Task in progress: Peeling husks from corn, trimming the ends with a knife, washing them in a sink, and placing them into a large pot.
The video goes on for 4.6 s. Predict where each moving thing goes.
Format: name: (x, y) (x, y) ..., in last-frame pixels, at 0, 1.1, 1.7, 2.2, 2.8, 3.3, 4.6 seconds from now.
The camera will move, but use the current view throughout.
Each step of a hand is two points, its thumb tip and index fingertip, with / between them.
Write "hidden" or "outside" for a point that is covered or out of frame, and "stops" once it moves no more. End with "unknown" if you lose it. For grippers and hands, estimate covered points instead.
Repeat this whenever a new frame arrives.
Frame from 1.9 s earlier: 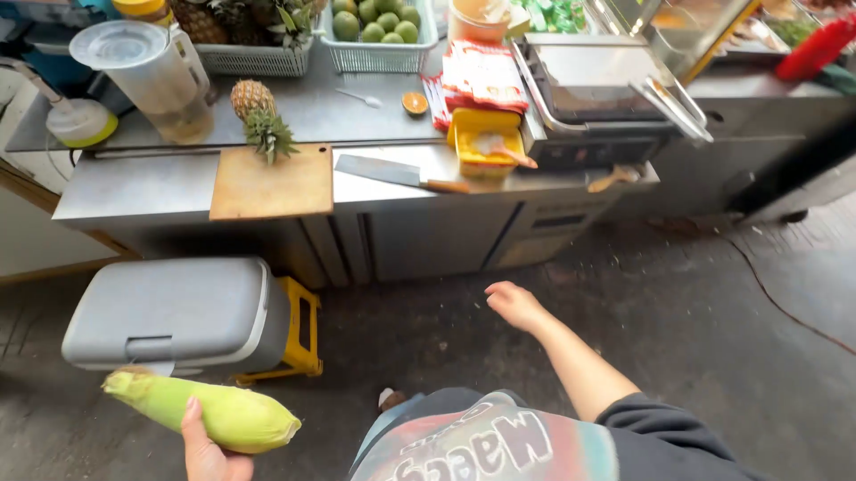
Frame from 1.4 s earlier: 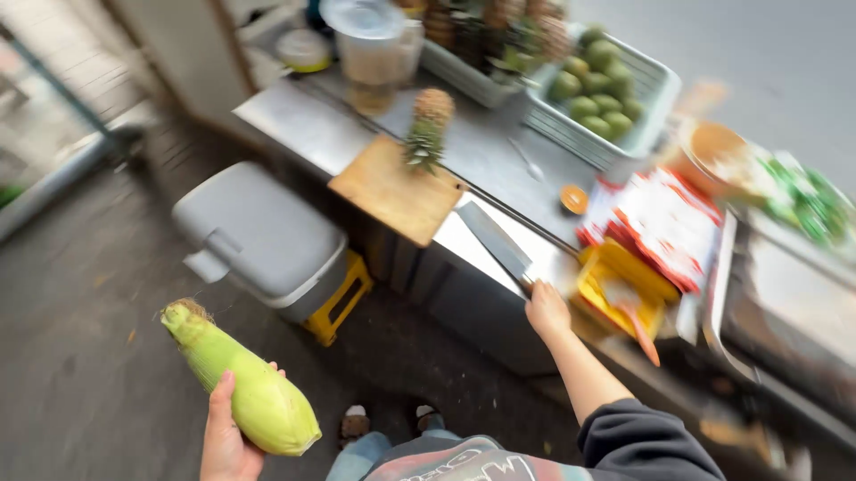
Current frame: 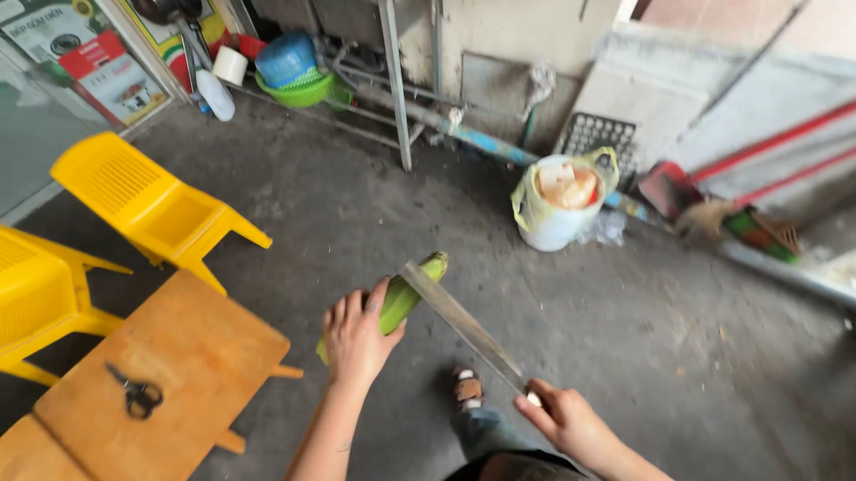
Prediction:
pale green ear of corn: (391, 302) outside outside outside outside outside outside
knife with wooden handle: (471, 334) outside outside outside outside outside outside
left hand: (400, 314)/(383, 274) outside outside outside outside outside outside
right hand: (517, 393)/(544, 404) outside/(352, 9) outside outside outside outside outside

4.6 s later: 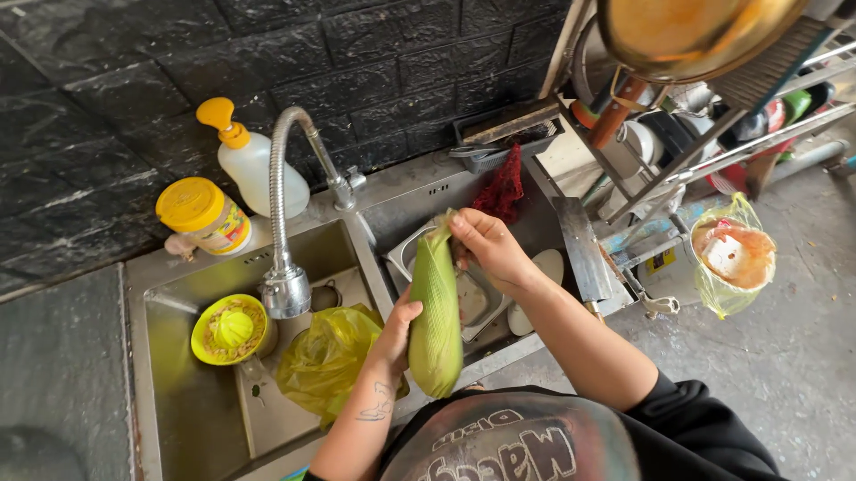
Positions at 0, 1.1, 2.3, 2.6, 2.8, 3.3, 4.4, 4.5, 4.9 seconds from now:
pale green ear of corn: (435, 307) (420, 267) (413, 262) (418, 252) (420, 246) (447, 249) (475, 253) (473, 254) (506, 245)
left hand: (426, 301)/(443, 275) (426, 243)/(403, 235) (411, 249)/(386, 247) (402, 260)/(386, 239) (416, 261)/(393, 239) (433, 276)/(421, 244) (437, 274)/(434, 276) (427, 268)/(425, 270) (385, 262)/(381, 261)
right hand: (451, 216)/(450, 237) (468, 315)/(455, 289) (440, 311)/(441, 264) (447, 305)/(447, 256) (445, 311)/(452, 252) (445, 291)/(455, 256) (453, 279)/(478, 252) (452, 279)/(476, 256) (510, 252)/(505, 238)

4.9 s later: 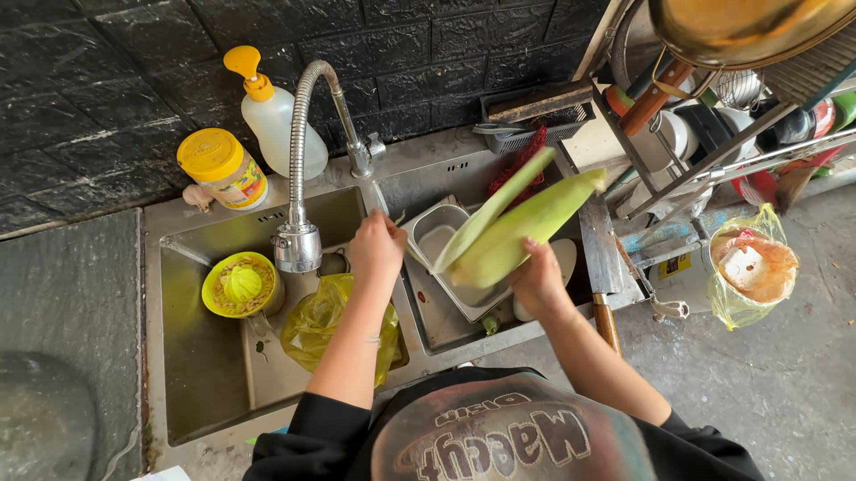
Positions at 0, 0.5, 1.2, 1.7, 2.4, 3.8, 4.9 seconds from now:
pale green ear of corn: (522, 230) (514, 227) (511, 240) (514, 228) (482, 240) (499, 270) (431, 259)
knife with wooden handle: (601, 267) (601, 267) (601, 267) (601, 267) (601, 267) (601, 267) (537, 273)
narrow corn husk leaf: (492, 211) (473, 197) (437, 197) hidden hidden (434, 296) (434, 296)
pointed corn husk leaf: hidden hidden hidden (489, 211) (450, 219) (452, 224) hidden
left hand: (398, 235)/(394, 234) (461, 236)/(462, 241) (477, 248)/(441, 237) (467, 287)/(470, 244) (465, 241)/(459, 243) (509, 229)/(496, 217) (463, 268)/(439, 229)
right hand: (525, 238)/(521, 224) (515, 207)/(509, 208) (527, 210)/(505, 217) (530, 203)/(539, 196) (495, 203)/(482, 207) (499, 259)/(504, 232) (556, 325)/(559, 335)

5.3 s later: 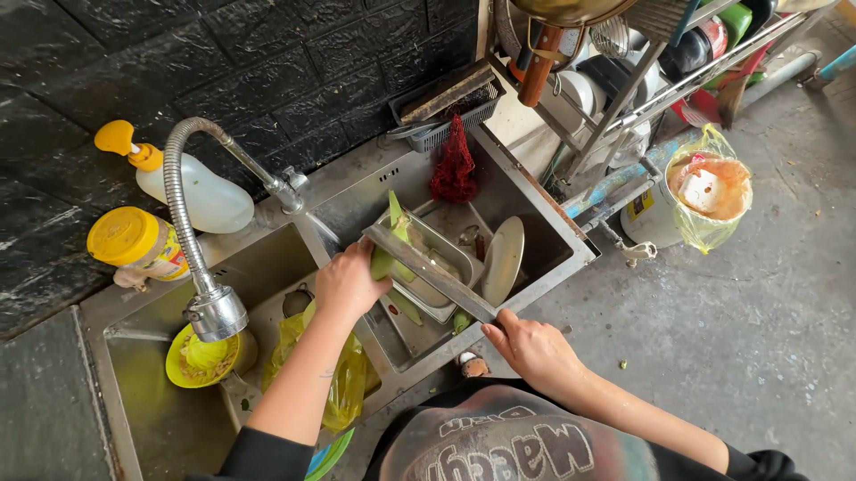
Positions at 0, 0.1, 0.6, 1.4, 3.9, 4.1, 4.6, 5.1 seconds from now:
pale green ear of corn: (383, 265) (381, 265) (357, 273) (259, 330) hidden hidden hidden outside
knife with wooden handle: (439, 281) (433, 274) (472, 240) (548, 234) (522, 247) (542, 238) (497, 280) (497, 280)
green ear of corn: hidden hidden hidden hidden outside (131, 449) (229, 386) (229, 414)
left hand: (386, 281)/(370, 252) (390, 287)/(379, 259) (380, 288)/(351, 246) (304, 319)/(292, 287) outside (24, 434)/(87, 400) (153, 373)/(230, 351) (151, 386)/(232, 366)
right hand: (489, 329)/(510, 336) (478, 319)/(499, 328) (505, 280)/(509, 282) (571, 268)/(584, 286) (532, 293)/(550, 303) (541, 270)/(562, 280) (239, 416)/(236, 358) (233, 402)/(207, 357)

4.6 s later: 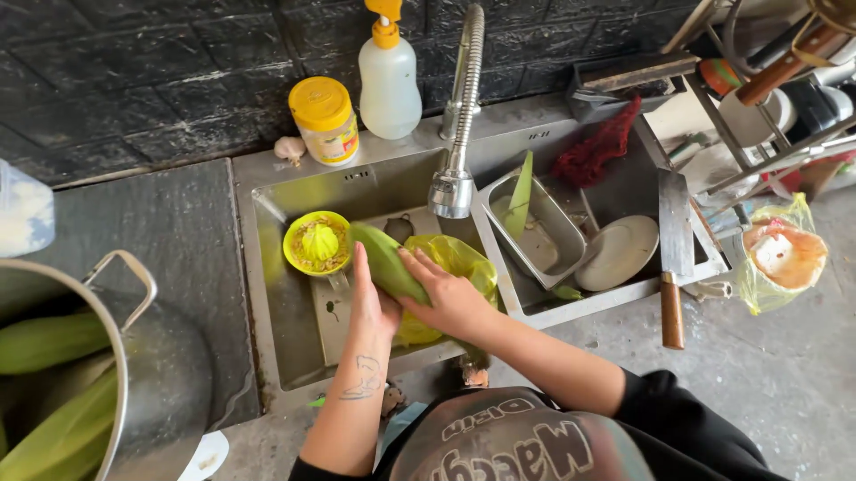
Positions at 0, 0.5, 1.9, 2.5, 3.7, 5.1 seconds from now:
green ear of corn: (395, 271) (378, 299) (400, 258) (385, 269) (378, 295) (319, 283)
green corn husk leaf: hidden hidden hidden hidden (328, 259) (464, 233)
left hand: (352, 233)/(386, 244) (334, 247)/(380, 258) (428, 288)/(374, 219) (378, 254)/(355, 269) (355, 274)/(368, 272) (306, 275)/(326, 263)
right hand: (402, 301)/(404, 249) (381, 289)/(369, 241) (400, 278)/(392, 212) (411, 288)/(429, 273) (478, 236)/(496, 215) (495, 196)/(498, 202)

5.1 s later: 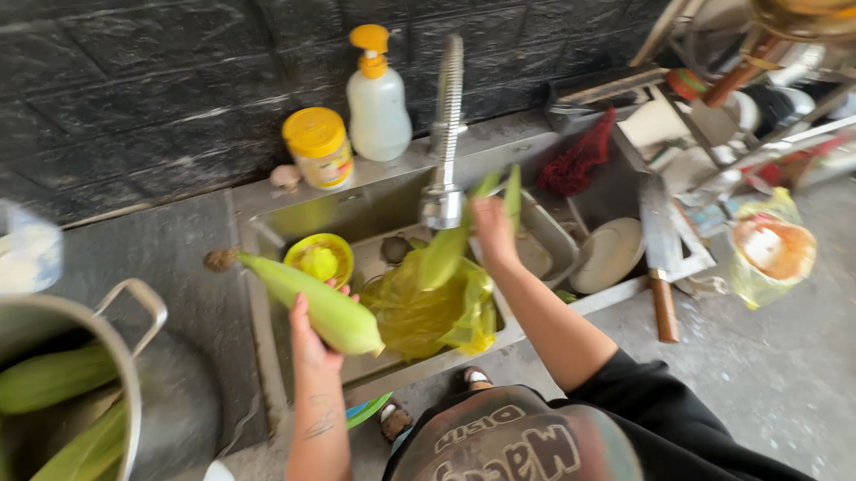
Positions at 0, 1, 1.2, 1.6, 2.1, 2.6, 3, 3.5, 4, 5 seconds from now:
knife with wooden handle: (659, 254) (460, 287) (420, 304) (437, 272) (421, 296) (457, 286) (445, 294) (426, 287) (424, 296) (431, 303)
green ear of corn: (314, 305) (367, 300) (368, 301) (387, 300) (358, 334) (350, 319) (39, 408) (66, 427) (47, 438) (47, 438)
dark green ear of corn: (56, 378) (56, 378) (56, 378) (56, 378) (56, 378) (56, 378) (56, 378) (56, 378) (16, 384) (355, 302)
green corn husk leaf: (449, 243) (391, 285) (391, 285) (391, 285) (391, 285) (391, 285) (391, 285) (391, 285) (391, 285) hidden
left hand: (302, 298)/(320, 285) (389, 306)/(360, 279) (382, 311)/(359, 283) (394, 320)/(375, 291) (380, 292)/(368, 281) (327, 277)/(357, 275) (42, 354)/outside (85, 377)/(67, 388) (51, 389)/(57, 337) (364, 332)/(343, 290)
right hand: (479, 209)/(482, 214) (505, 351)/(516, 344) (467, 351)/(481, 346) (424, 289)/(440, 300) (472, 336)/(485, 341) (475, 298)/(480, 320) (483, 299)/(490, 324) (477, 299)/(486, 327) (481, 319)/(487, 348) (483, 353)/(503, 359)

